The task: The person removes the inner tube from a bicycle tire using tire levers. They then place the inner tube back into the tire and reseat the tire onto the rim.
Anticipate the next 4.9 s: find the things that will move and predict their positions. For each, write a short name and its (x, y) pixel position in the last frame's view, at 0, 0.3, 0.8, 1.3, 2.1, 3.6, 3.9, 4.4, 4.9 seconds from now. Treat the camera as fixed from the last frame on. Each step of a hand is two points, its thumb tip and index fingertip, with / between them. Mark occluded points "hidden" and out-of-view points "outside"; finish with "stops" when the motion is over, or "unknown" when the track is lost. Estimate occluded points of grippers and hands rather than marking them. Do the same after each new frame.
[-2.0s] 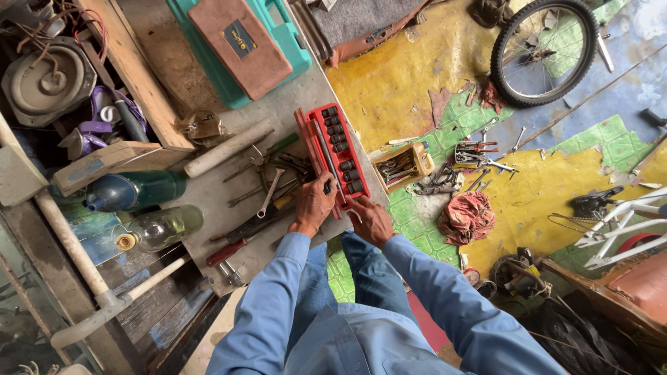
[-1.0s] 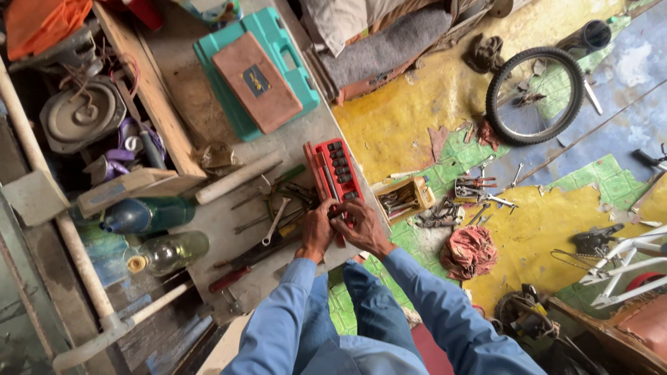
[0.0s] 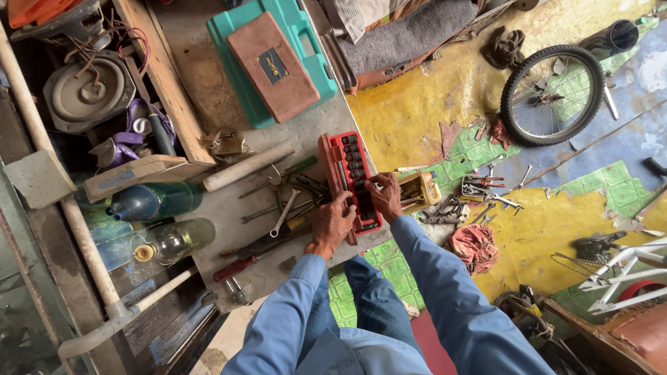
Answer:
red-brown socket set case: (351, 182) (351, 182) (355, 181) (351, 179) (353, 179) (273, 77) (265, 58) stops
left hand: (355, 207)/(350, 194) (359, 207)/(351, 186) (356, 232)/(360, 205) (359, 229)/(363, 196) (353, 228)/(360, 197) (302, 235)/(287, 219) (287, 241)/(275, 228) (410, 259)/(412, 240) (551, 351)/(595, 354)
right hand: (362, 177)/(367, 175) (365, 179)/(373, 175) (367, 191)/(379, 175) (344, 158)/(357, 156) (369, 195)/(375, 195) (295, 99)/(306, 96) (288, 86)/(309, 91) (354, 133)/(357, 131) (423, 218)/(421, 217)

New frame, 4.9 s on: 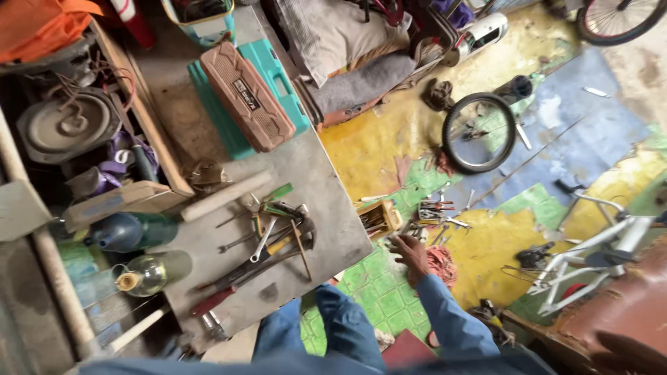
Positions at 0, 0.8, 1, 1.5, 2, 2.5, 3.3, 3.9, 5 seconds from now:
left hand: (513, 308)/(543, 301) (292, 261)/(285, 247) (298, 261)/(292, 246) (317, 266)/(309, 251) (373, 279)/(364, 265) (396, 265)/(389, 252) (362, 267)/(355, 256) (370, 268)/(362, 258) (474, 246)/(466, 236)
right hand: (393, 233)/(391, 233) (404, 276)/(404, 276) (421, 303)/(420, 305) (444, 321)/(442, 321) (491, 325)/(486, 325) (499, 331)/(493, 332) (494, 318)/(490, 320) (495, 357)/(491, 359) (553, 343)/(547, 344)

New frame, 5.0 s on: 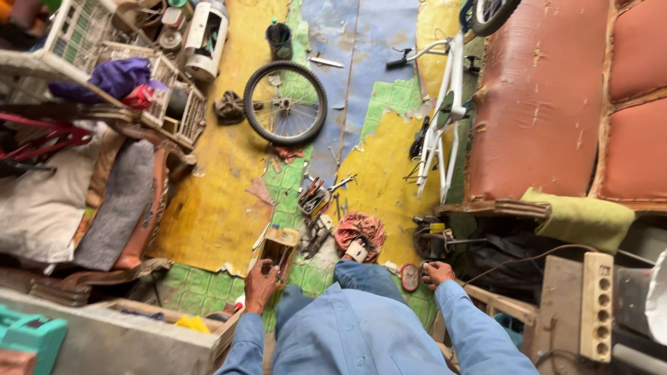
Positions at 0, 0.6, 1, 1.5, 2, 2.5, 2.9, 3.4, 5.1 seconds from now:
left hand: (278, 266)/(271, 260) (303, 219)/(294, 216) (316, 166)/(307, 165) (307, 82)/(298, 86) (304, 61)/(296, 66) (322, 27)/(315, 38) (323, 32)/(317, 42) (324, 39)/(320, 49) (283, 94)/(276, 96)
right hand: (420, 260)/(423, 260) (439, 227)/(440, 229) (445, 171)/(446, 174) (425, 42)/(425, 48) (430, 20)/(432, 28) outside outside outside unknown

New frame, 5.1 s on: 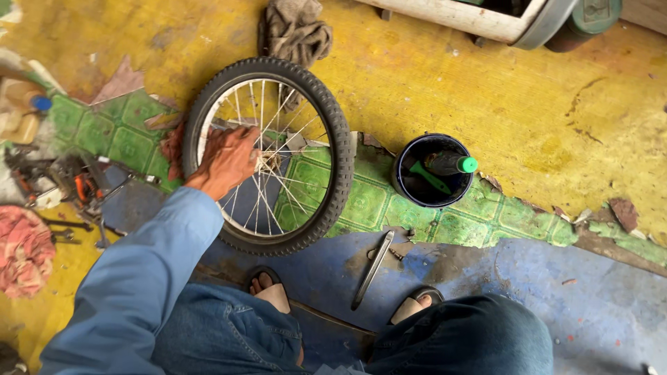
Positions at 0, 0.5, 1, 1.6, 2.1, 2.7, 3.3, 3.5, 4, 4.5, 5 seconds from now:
flat steel tire lever: hidden hidden hidden (319, 260) (237, 266) stops
left hand: (255, 155)/(255, 136) (261, 175)/(265, 156) (259, 172)/(267, 154) (238, 155)/(246, 133) (250, 179)/(243, 164) (299, 230)/(298, 212) (275, 223)/(293, 210) (265, 221)/(277, 215) (283, 252)/(278, 230) (290, 256)/(289, 240) (296, 234)/(290, 212)

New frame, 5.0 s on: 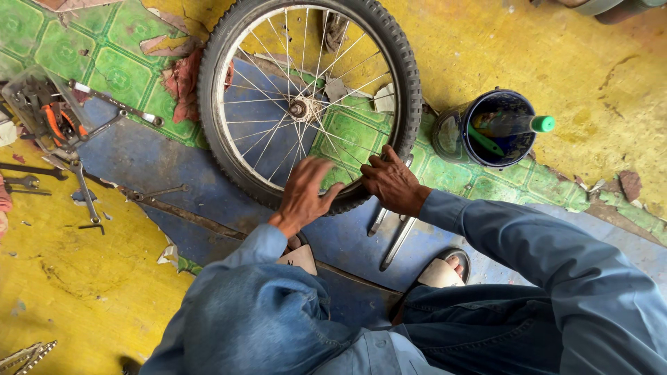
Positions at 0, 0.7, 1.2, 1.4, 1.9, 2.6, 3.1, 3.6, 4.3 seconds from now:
left hand: (343, 190)/(335, 166) (358, 181)/(358, 159) (359, 181)/(358, 159) (358, 182)/(357, 160) (358, 185)/(357, 162) (356, 185)/(358, 161) (356, 187)/(359, 165) (358, 189)/(360, 165) (351, 181)/(348, 180)
right hand: (381, 184)/(373, 183) (381, 187)/(377, 183) (380, 188)/(377, 186) (380, 188)/(375, 184) (377, 191)/(373, 187) (378, 192)/(375, 183) (367, 197)/(379, 197) (372, 188)/(369, 186) (369, 183)/(360, 178)

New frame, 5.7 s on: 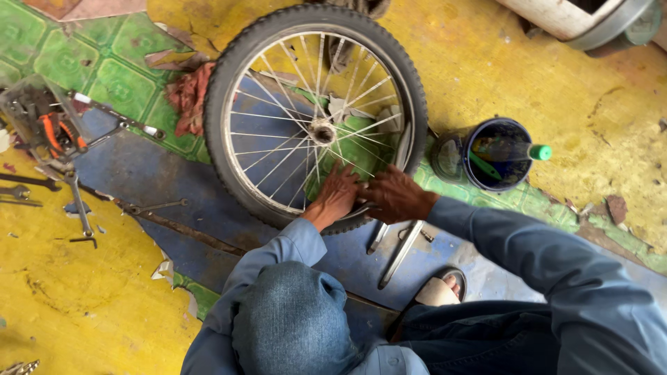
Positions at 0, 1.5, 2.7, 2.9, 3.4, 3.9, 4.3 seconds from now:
dark gray rubber inner tube: (402, 151) (403, 136) (401, 125) (407, 124) (404, 125) (393, 126) (402, 115)
left hand: (358, 192)/(363, 185) (301, 234)/(298, 202) (324, 235)/(317, 214) (314, 213)/(303, 209) (313, 211)/(298, 209) (318, 208)/(299, 212) (333, 207)/(320, 207)
right hand: (368, 215)/(362, 199) (346, 212)/(331, 198) (352, 216)/(359, 204) (352, 216)/(359, 204) (351, 213)/(357, 210) (340, 220)/(343, 219) (372, 193)/(369, 190)

